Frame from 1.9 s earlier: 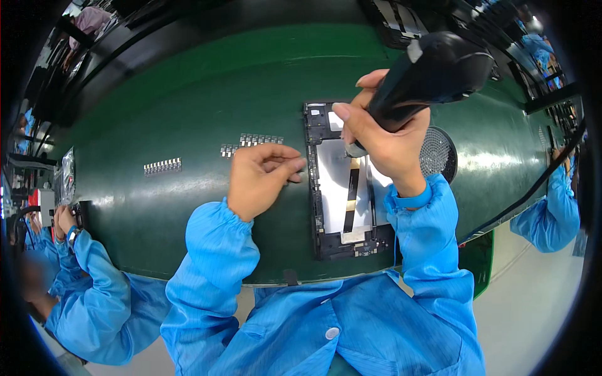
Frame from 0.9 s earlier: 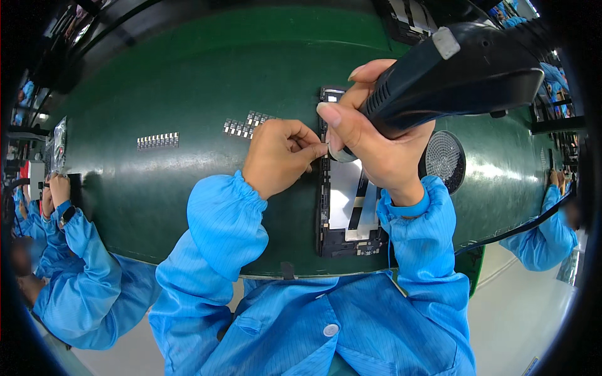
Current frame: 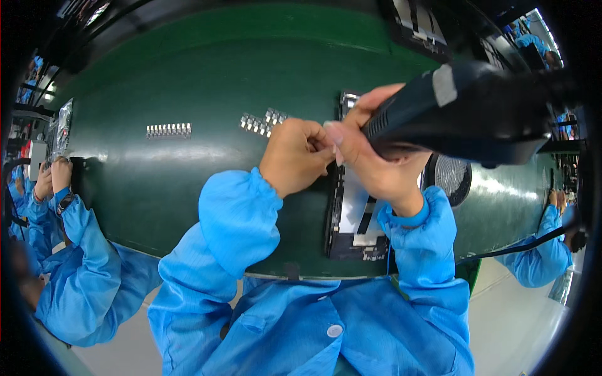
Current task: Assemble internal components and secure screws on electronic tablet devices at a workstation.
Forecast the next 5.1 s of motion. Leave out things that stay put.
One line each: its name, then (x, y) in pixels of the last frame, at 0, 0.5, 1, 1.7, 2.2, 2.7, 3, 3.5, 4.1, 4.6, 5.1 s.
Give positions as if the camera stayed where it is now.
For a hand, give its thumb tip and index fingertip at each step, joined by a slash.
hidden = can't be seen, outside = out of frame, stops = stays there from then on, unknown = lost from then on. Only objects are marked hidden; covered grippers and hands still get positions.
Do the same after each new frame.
black electric screwdriver: (447, 118) (533, 146) (520, 147) (515, 141) (517, 145) (527, 148) (478, 105) (474, 101) (465, 100) (470, 119) (475, 120)
double-row strip of metal brackets: (263, 122) (282, 129) (286, 147) (286, 138) (292, 126) (267, 132) stops
left hand: (335, 149)/(330, 151) (274, 131)/(273, 102) (271, 146)/(261, 128) (268, 138)/(261, 133) (297, 145)/(291, 142) (335, 181)/(338, 176) (308, 148)/(306, 138) (307, 144)/(310, 139) (299, 148)/(311, 140) (346, 172)/(344, 160) (345, 168)/(342, 160)
right hand: (329, 133)/(354, 102) (469, 134)/(501, 87) (484, 128)/(496, 123) (477, 124)/(490, 122) (480, 127)/(492, 126) (473, 123)/(494, 110) (381, 107)/(403, 83) (379, 102)/(405, 78) (367, 105)/(392, 82) (357, 124)/(393, 86) (355, 126)/(393, 88)

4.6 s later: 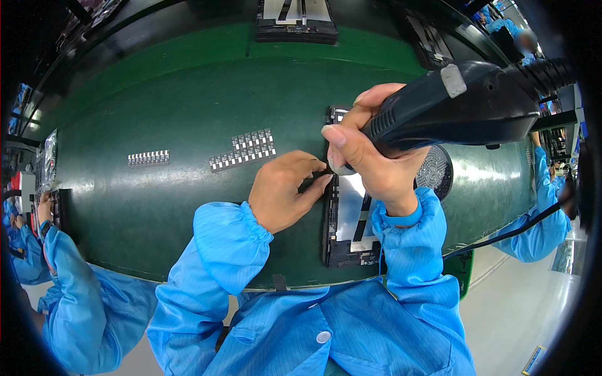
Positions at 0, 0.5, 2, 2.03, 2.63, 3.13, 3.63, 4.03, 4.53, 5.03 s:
black electric screwdriver: (437, 113) (443, 113) (428, 102) (428, 102) (441, 112) (446, 112) (431, 98) (431, 98) (430, 100) (425, 101)
left hand: (324, 181)/(320, 169) (322, 177)/(319, 170) (290, 165)/(306, 154) (291, 166)/(306, 155) (323, 179)/(320, 168) (318, 175)/(317, 165) unknown
right hand: (328, 133)/(359, 92) (326, 135)/(359, 94) (331, 123)/(354, 94) (332, 123)/(355, 93) (328, 134)/(359, 92) (331, 130)/(356, 93) (335, 117)/(357, 90) (335, 118)/(357, 91) (335, 121)/(359, 91) (320, 131)/(344, 99)

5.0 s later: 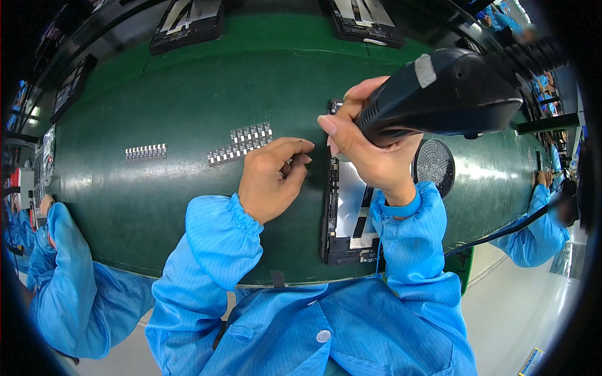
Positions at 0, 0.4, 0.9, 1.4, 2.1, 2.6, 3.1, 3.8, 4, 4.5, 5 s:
black electric screwdriver: (433, 97) (437, 98) (470, 249) (511, 230) (470, 177) (474, 173) (499, 173) (525, 161) (522, 158) (520, 154) (547, 176)
open tablet chassis: (359, 190) (359, 190) (366, 183) (361, 161) (257, 1) stops
open tablet chassis: (188, 23) (188, 23) (188, 23) (188, 23) (182, 2) outside outside (418, 163) (428, 162) (445, 163) (433, 168)
left hand: (297, 162)/(308, 146) (330, 209)/(342, 197) (348, 276)/(367, 241) (313, 242)/(333, 211) (186, 51)/(193, 27) (146, 38)/(151, 19) (109, 12)/outside (393, 246)/(410, 220) (411, 237)/(422, 223) (422, 214)/(431, 209) (401, 155)/(397, 150)
right hand: (323, 124)/(348, 92) (346, 120)/(369, 87) (439, 285)/(424, 260) (467, 270)/(470, 246) (421, 213)/(422, 159) (433, 197)/(439, 150) (472, 182)/(489, 148) (504, 151)/(510, 143) (501, 149)/(507, 141) (497, 146)/(504, 139) (529, 163)/(539, 147)

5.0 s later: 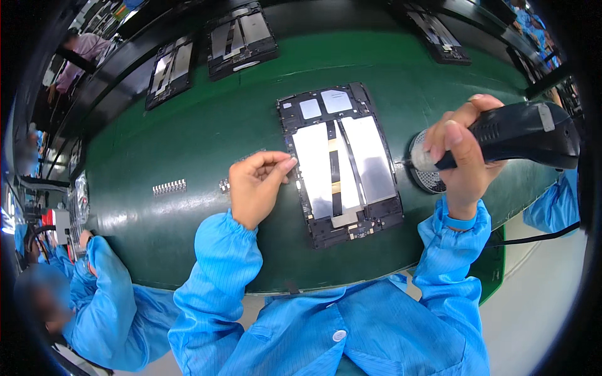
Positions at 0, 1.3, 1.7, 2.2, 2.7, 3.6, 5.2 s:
black electric screwdriver: (503, 136) (334, 61) (331, 62) (326, 65) (517, 133) (487, 114) (358, 47)
double-row strip of metal brackets: (226, 186) (226, 186) (226, 186) (226, 186) (239, 166) (222, 162) (203, 172)
left hand: (290, 163)/(288, 159) (299, 147)/(295, 149) (298, 146)/(294, 147) (220, 172)/(213, 158) (232, 173)/(224, 161) (236, 172)/(238, 166) (235, 165)/(235, 155)
right hand: (449, 125)/(474, 90) (263, 110)/(272, 79) (258, 118)/(264, 86) (261, 120)/(266, 87) (459, 120)/(479, 105) (434, 116)/(450, 105) (286, 91)/(296, 71)

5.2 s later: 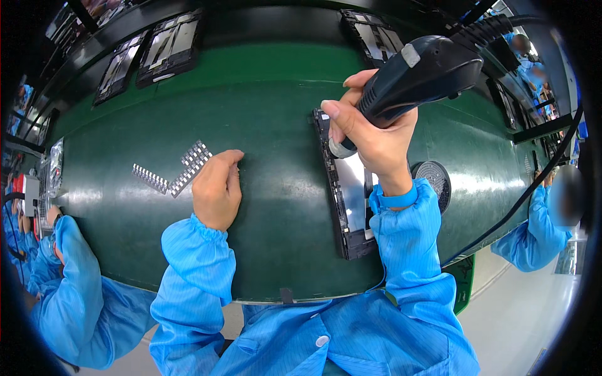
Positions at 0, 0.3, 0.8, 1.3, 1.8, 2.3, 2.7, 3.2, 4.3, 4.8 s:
black electric screwdriver: (406, 85) (402, 83) (468, 108) (448, 185) (422, 163) (423, 151) (443, 139) (510, 168) (508, 174) (531, 183)
open tablet chassis: (357, 183) (357, 183) (353, 165) (224, 40) stops
open tablet chassis: (171, 47) (171, 47) (171, 47) (171, 47) (159, 48) (141, 43) (306, 101) (375, 190) (382, 195) (382, 195)
left hand: (234, 167)/(237, 156) (283, 199)/(292, 187) (345, 244)/(351, 223) (218, 83)/(218, 70) (127, 94)/(137, 66) (98, 57)/(96, 41) (247, 110)/(258, 79) (349, 266)/(365, 255) (326, 204)/(327, 198) (352, 172)/(351, 168)
right hand: (327, 105)/(340, 88) (322, 115)/(339, 90) (378, 117)/(401, 89) (401, 203)/(418, 163) (391, 186)/(402, 158) (415, 185)/(418, 152) (431, 167)/(443, 151) (482, 159)/(490, 158) (480, 161)/(489, 156) (494, 167)/(509, 156)

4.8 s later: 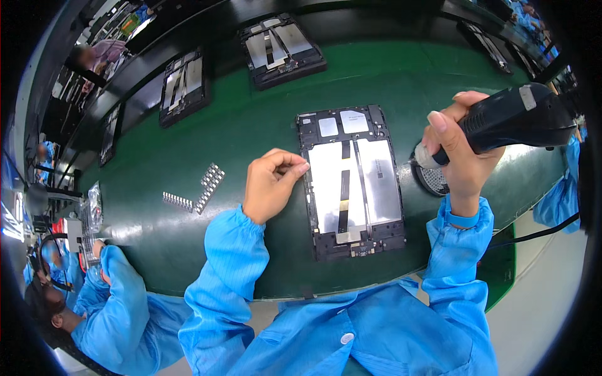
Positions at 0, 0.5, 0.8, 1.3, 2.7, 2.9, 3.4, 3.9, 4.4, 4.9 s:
black electric screwdriver: (503, 120) (362, 68) (338, 75) (329, 81) (503, 133) (504, 131) (489, 121) (489, 122) (491, 122) (387, 68)
double-row strip of metal brackets: (209, 186) (209, 186) (209, 186) (209, 186) (220, 193) (227, 193) (241, 196) (248, 194) (257, 193) (227, 198)
left hand: (303, 166)/(303, 163) (311, 159)/(304, 160) (308, 160)/(301, 162) (305, 161)/(300, 162) (213, 204)/(203, 190) (218, 201)/(209, 187) (228, 205)/(219, 188) (229, 195)/(223, 187) (239, 199)/(238, 196) (317, 219)/(317, 215)
right hand: (434, 116)/(455, 94) (281, 126)/(294, 90) (270, 129)/(278, 99) (266, 134)/(274, 107) (454, 128)/(469, 116) (457, 125)/(472, 116) (439, 125)/(454, 114) (441, 124)/(454, 113) (441, 124)/(456, 110) (300, 114)/(317, 81)

